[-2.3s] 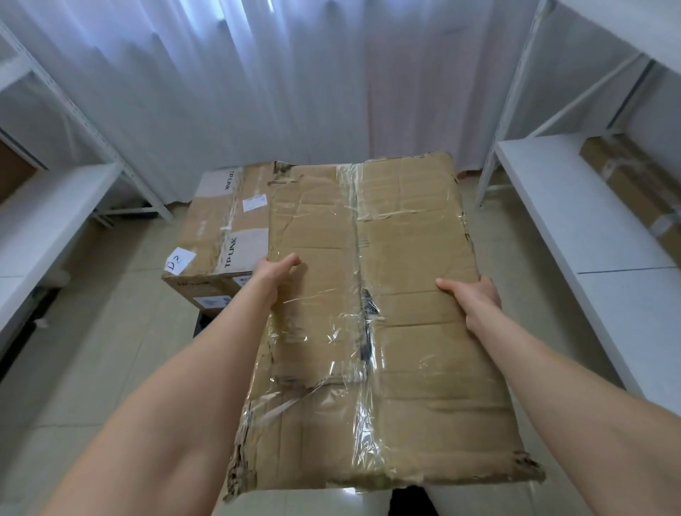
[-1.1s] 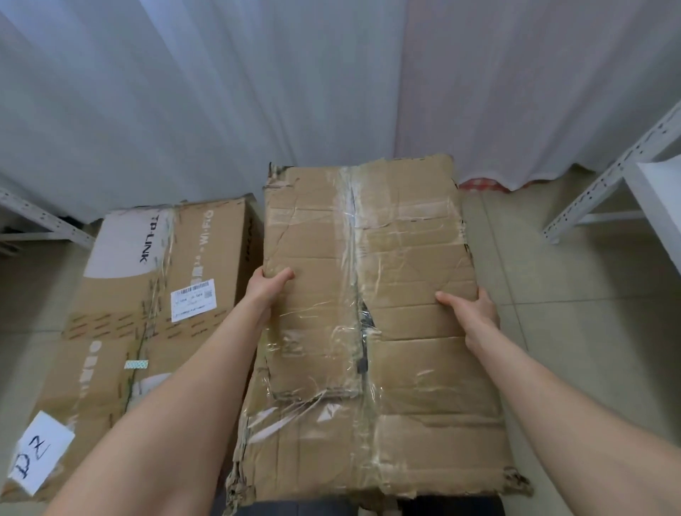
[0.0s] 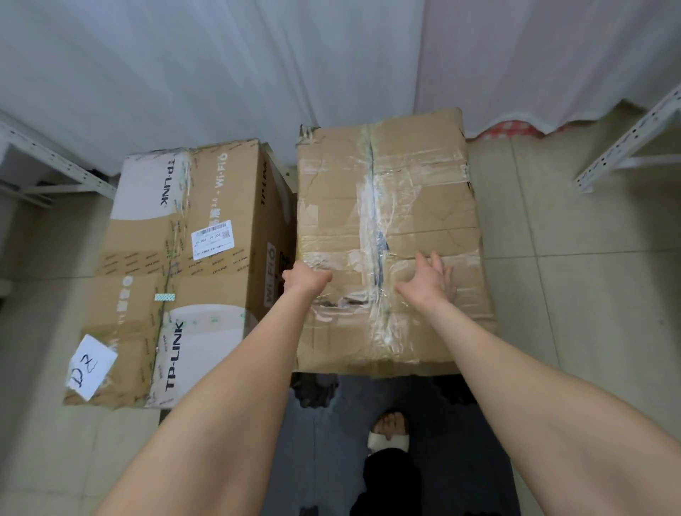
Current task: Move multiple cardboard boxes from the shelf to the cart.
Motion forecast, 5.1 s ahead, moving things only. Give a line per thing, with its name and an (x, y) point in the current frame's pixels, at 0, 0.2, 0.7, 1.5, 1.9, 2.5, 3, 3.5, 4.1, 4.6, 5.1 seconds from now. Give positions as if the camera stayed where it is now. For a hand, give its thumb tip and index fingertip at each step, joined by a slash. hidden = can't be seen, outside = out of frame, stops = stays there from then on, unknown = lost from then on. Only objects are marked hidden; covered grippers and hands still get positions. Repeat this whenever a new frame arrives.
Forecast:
large worn taped cardboard box: (385, 243) (385, 236) (387, 227) stops
left hand: (327, 275)/(304, 270) (334, 292)/(302, 276) outside unknown
right hand: (400, 281)/(419, 251) (402, 299)/(419, 261) outside unknown

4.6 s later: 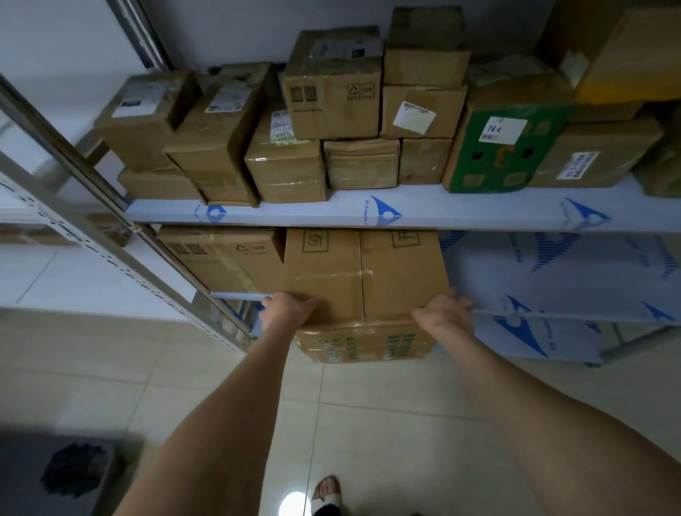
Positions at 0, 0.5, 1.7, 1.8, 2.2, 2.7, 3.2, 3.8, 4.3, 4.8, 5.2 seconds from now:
long cardboard box with green Chinese print: (364, 289) (373, 293) (376, 308) (377, 308) (381, 322) (391, 345) (370, 391) (217, 506) outside outside outside
left hand: (315, 298)/(278, 299) (321, 305)/(290, 306) (324, 259)/(305, 258) (325, 257)/(304, 255) (332, 277)/(316, 279) (336, 309)/(325, 312) (301, 387)/(294, 389) outside outside outside outside
right hand: (414, 310)/(452, 294) (418, 311)/(465, 288) (416, 296)/(453, 291) (419, 299)/(454, 294) (420, 312)/(457, 316) (456, 362)/(487, 358) (443, 414)/(462, 392) (289, 491)/(299, 451) outside outside outside

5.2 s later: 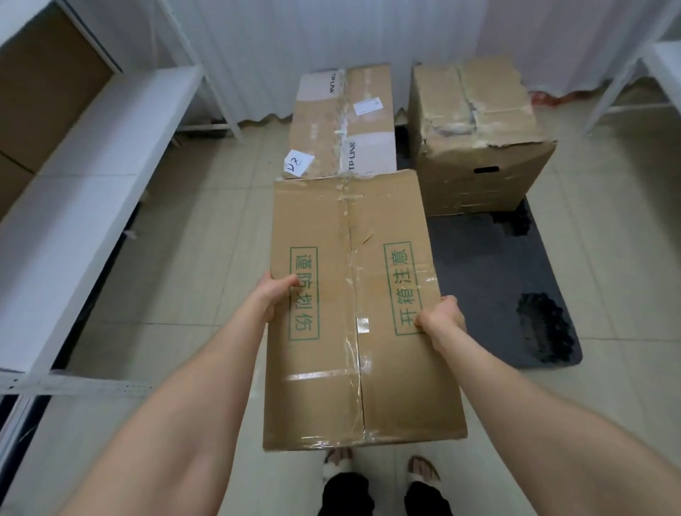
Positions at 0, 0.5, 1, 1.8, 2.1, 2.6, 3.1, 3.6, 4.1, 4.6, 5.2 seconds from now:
long cardboard box with green Chinese print: (356, 306) (336, 269) (330, 262) (335, 259) stops
left hand: (302, 282)/(292, 275) (299, 251)/(295, 250) (299, 246)/(280, 247) (379, 240)/(360, 224) (464, 245)/(436, 213) outside unknown
right hand: (419, 314)/(437, 305) (373, 277)/(389, 271) (363, 262)/(385, 255) (407, 238)/(425, 215) (518, 253)/(532, 222) outside unknown

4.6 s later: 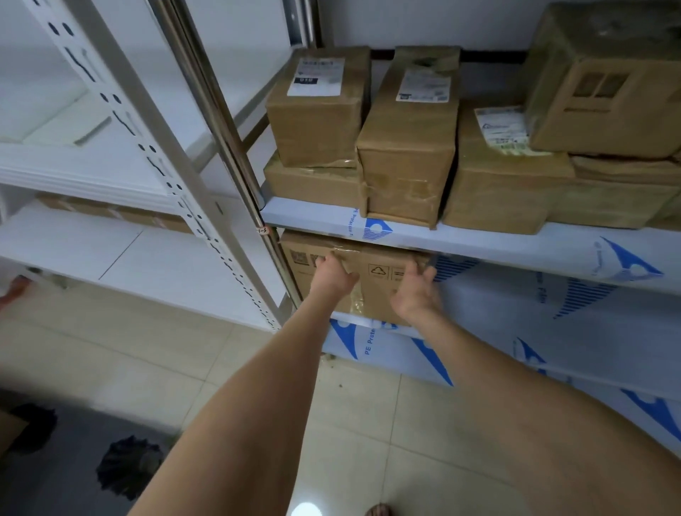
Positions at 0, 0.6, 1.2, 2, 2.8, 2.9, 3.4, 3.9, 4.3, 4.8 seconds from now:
medium cardboard box with black print and QR code: (360, 280) (365, 282) (382, 291) (399, 320) (409, 330) (409, 329) (402, 338) (395, 384) (368, 433) outside
left hand: (356, 273)/(333, 257) (360, 264)/(341, 256) (356, 282)/(355, 287) (352, 333)/(319, 342) (359, 280)/(330, 279) (356, 274)/(330, 271) (350, 285)/(323, 287) (347, 370)/(330, 358) (299, 443)/(291, 429) outside
right hand: (392, 293)/(408, 259) (406, 287)/(428, 256) (441, 299)/(473, 275) (474, 345)/(508, 356) (459, 324)/(479, 315) (453, 308)/(488, 310) (444, 310)/(480, 309) (467, 375)/(483, 363) (444, 422)/(463, 396) (260, 490)/(287, 444)

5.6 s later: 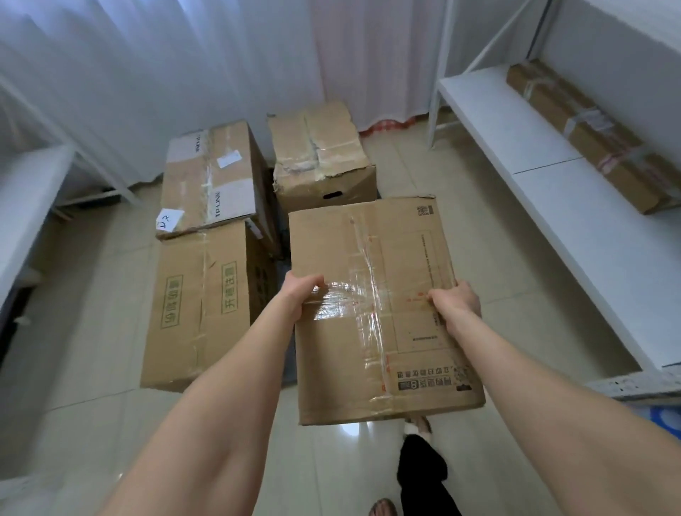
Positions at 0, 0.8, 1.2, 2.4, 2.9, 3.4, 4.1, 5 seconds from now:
medium cardboard box with black print and QR code: (376, 306) (324, 254) (322, 255) (320, 234) (324, 249) stops
left hand: (324, 282)/(314, 273) (294, 246)/(281, 248) (297, 249)/(279, 252) (296, 232)/(281, 230) (322, 188)/(301, 176) (377, 211)/(362, 189) outside unknown
right hand: (429, 293)/(453, 286) (351, 245)/(362, 243) (345, 246)/(360, 240) (339, 219)/(352, 211) (352, 165)/(367, 149) (415, 195)/(449, 169) unknown

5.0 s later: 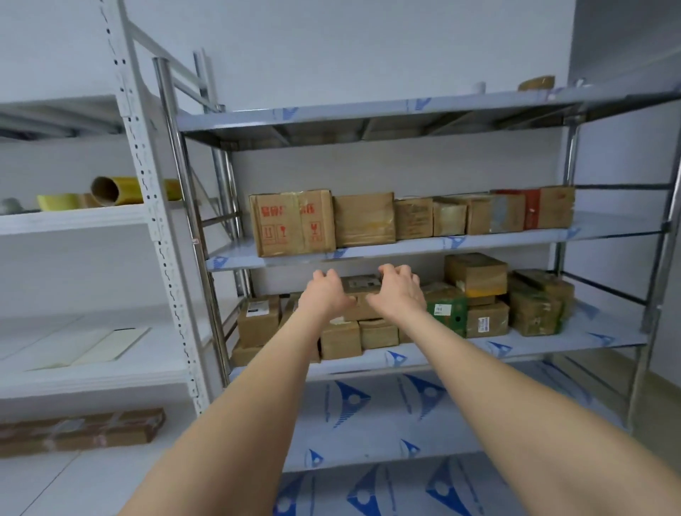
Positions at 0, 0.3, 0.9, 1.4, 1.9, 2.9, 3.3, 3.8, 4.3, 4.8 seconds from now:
small cardboard box with red print and shipping label: (294, 222) (294, 222) (294, 221) (292, 219) (285, 238) (272, 282) (213, 349) outside hidden hidden
left hand: (354, 296)/(333, 275) (306, 257)/(288, 238) (267, 203)/(240, 185) (260, 190)/(249, 202) (252, 234)/(242, 244) (234, 272)/(231, 261) (162, 347)/(159, 333) outside unknown
right hand: (367, 293)/(381, 265) (325, 247)/(339, 222) (300, 203)/(330, 179) (314, 187)/(328, 189) (306, 236)/(329, 236) (302, 278)/(318, 264) (243, 344)/(261, 321) outside/(70, 476) unknown

